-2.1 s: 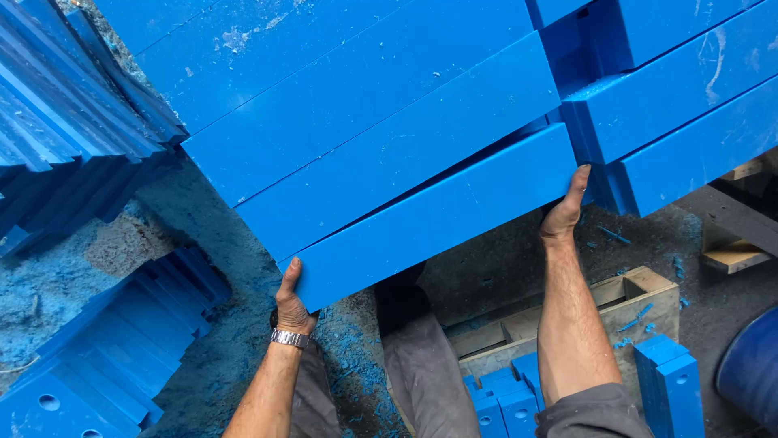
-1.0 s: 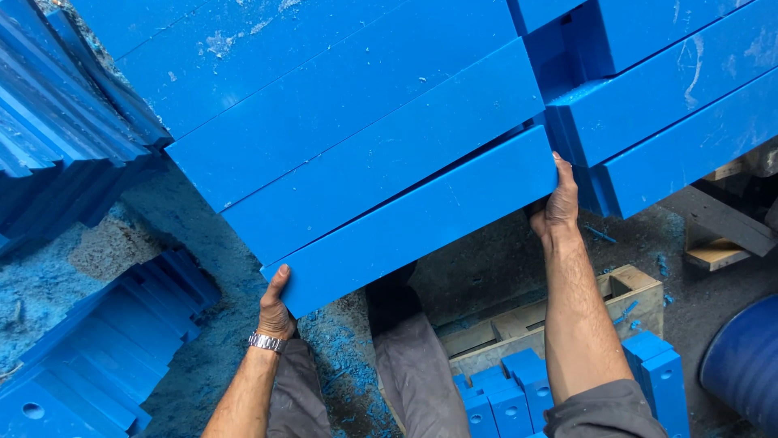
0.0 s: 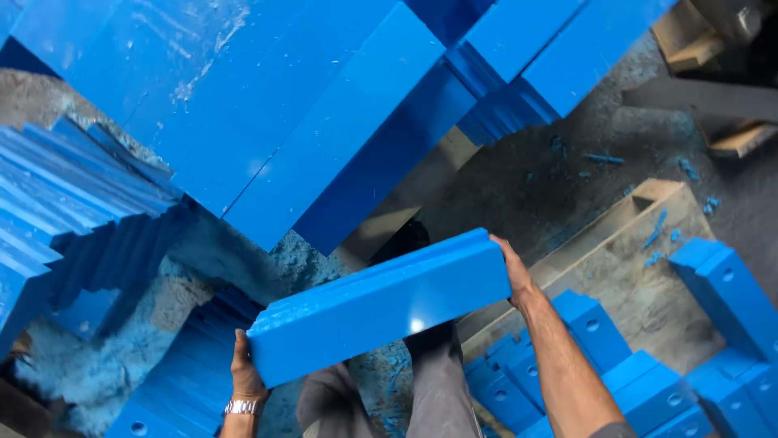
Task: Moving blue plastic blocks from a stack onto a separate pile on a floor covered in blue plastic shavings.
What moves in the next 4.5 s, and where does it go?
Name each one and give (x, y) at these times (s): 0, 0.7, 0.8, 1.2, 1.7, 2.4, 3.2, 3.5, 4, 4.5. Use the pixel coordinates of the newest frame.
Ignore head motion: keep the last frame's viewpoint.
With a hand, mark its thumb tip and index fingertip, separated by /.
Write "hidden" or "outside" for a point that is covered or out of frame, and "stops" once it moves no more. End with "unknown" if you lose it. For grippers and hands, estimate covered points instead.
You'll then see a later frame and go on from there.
bundle of long blue plastic blocks: (381, 314) outside outside outside outside outside outside stops
left hand: (237, 331)/(269, 319) (336, 400)/(333, 393) (356, 396)/(347, 391) outside/(416, 435) outside outside outside (381, 428)/(373, 423) (274, 300)/(291, 301) (284, 253)/(285, 245)
right hand: (496, 236)/(482, 243) outside outside outside outside outside outside outside (417, 383)/(410, 375) (377, 202)/(378, 205)

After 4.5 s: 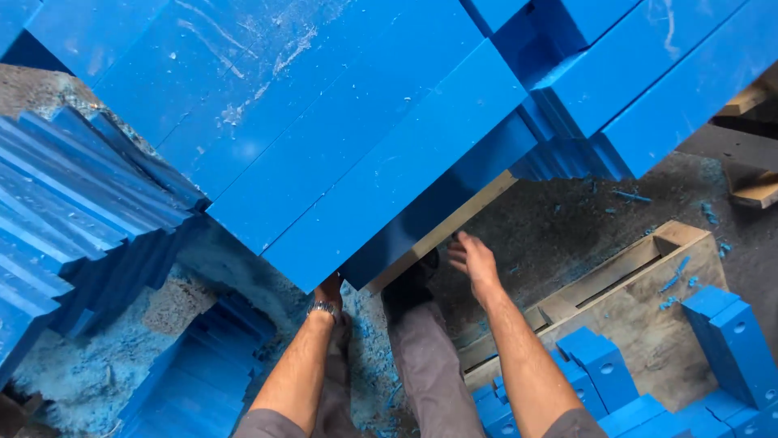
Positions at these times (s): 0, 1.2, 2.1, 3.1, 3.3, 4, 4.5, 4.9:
bundle of long blue plastic blocks: (440, 201) (447, 204) (416, 230) (408, 414) outside outside outside outside
left hand: (342, 271)/(340, 262) (348, 272)/(348, 266) (297, 271)/(312, 267) (304, 356)/(309, 359) (319, 377)/(324, 377) outside outside outside
right hand: (464, 235)/(457, 235) (469, 189)/(451, 184) (515, 155)/(494, 160) (516, 414)/(484, 401) outside outside outside outside

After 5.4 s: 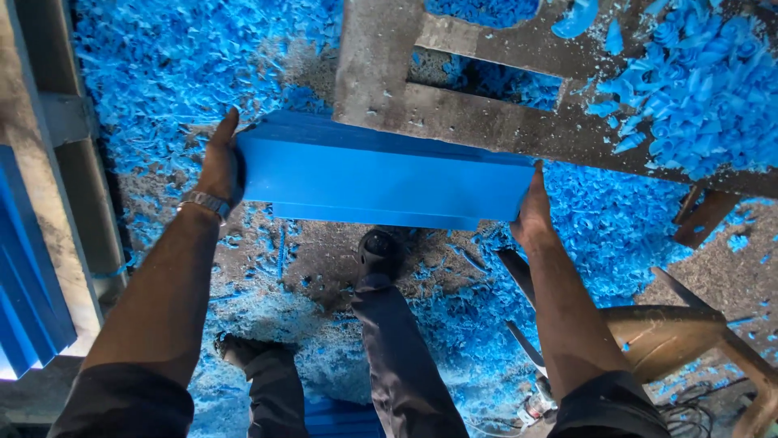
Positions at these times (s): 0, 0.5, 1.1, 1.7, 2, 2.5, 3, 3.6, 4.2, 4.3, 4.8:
bundle of long blue plastic blocks: (384, 178) (369, 183) stops
left hand: (237, 112)/(273, 121) (299, 313)/(303, 304) outside outside outside outside outside outside outside outside outside
right hand: (541, 164)/(508, 160) (447, 260)/(451, 259) (150, 401)/(173, 388) outside outside outside outside outside outside outside outside

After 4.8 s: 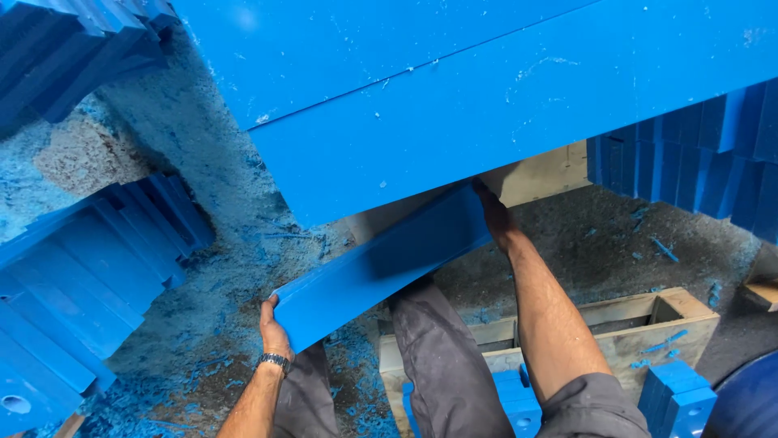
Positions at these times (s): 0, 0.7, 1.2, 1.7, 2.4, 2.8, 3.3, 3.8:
bundle of long blue plastic blocks: (383, 268) (336, 388) outside outside outside outside outside outside
left hand: (269, 297)/(281, 290) (196, 343)/(212, 334) (263, 362)/(262, 334) (349, 434)/(329, 413) (341, 433)/(330, 425) outside/(328, 427) (287, 420)/(287, 412) (293, 434)/(288, 417)
right hand: (481, 189)/(481, 181) (470, 352)/(446, 347) outside outside outside outside outside outside

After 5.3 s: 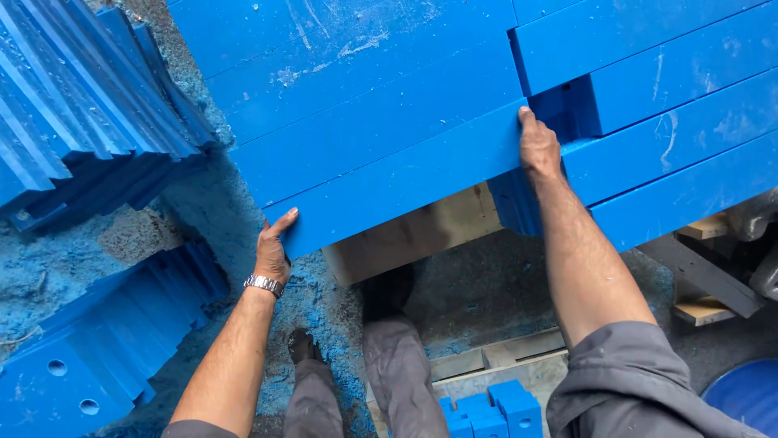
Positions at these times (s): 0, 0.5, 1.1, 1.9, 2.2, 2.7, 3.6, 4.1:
bundle of long blue plastic blocks: (399, 179) (384, 225) (384, 286) outside outside outside outside outside
left hand: (292, 213)/(290, 206) (273, 239)/(276, 230) (273, 285)/(283, 282) (307, 403)/(297, 379) (320, 430)/(326, 417) outside outside outside
right hand: (526, 107)/(524, 123) (508, 159)/(509, 173) (490, 233)/(484, 242) outside outside outside outside outside

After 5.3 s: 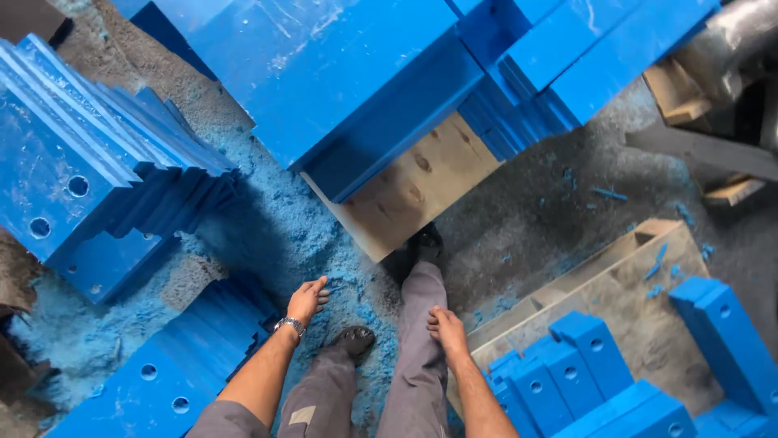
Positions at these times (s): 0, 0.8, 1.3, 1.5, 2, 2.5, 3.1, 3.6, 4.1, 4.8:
bundle of long blue plastic blocks: (395, 119) (396, 152) (416, 162) (418, 166) (432, 200) (410, 303) (361, 412) outside outside outside
left hand: (323, 278)/(325, 283) (323, 181)/(317, 180) (334, 202)/(330, 204) (326, 201)/(327, 201) (349, 240)/(353, 242) (323, 291)/(322, 285) (356, 365)/(345, 344) outside/(399, 437) outside outside
right hand: (437, 311)/(430, 315) (456, 187)/(454, 197) (446, 143)/(435, 161) (450, 97)/(435, 118) (461, 113)/(452, 124) (499, 269)/(482, 265) outside outside outside outside

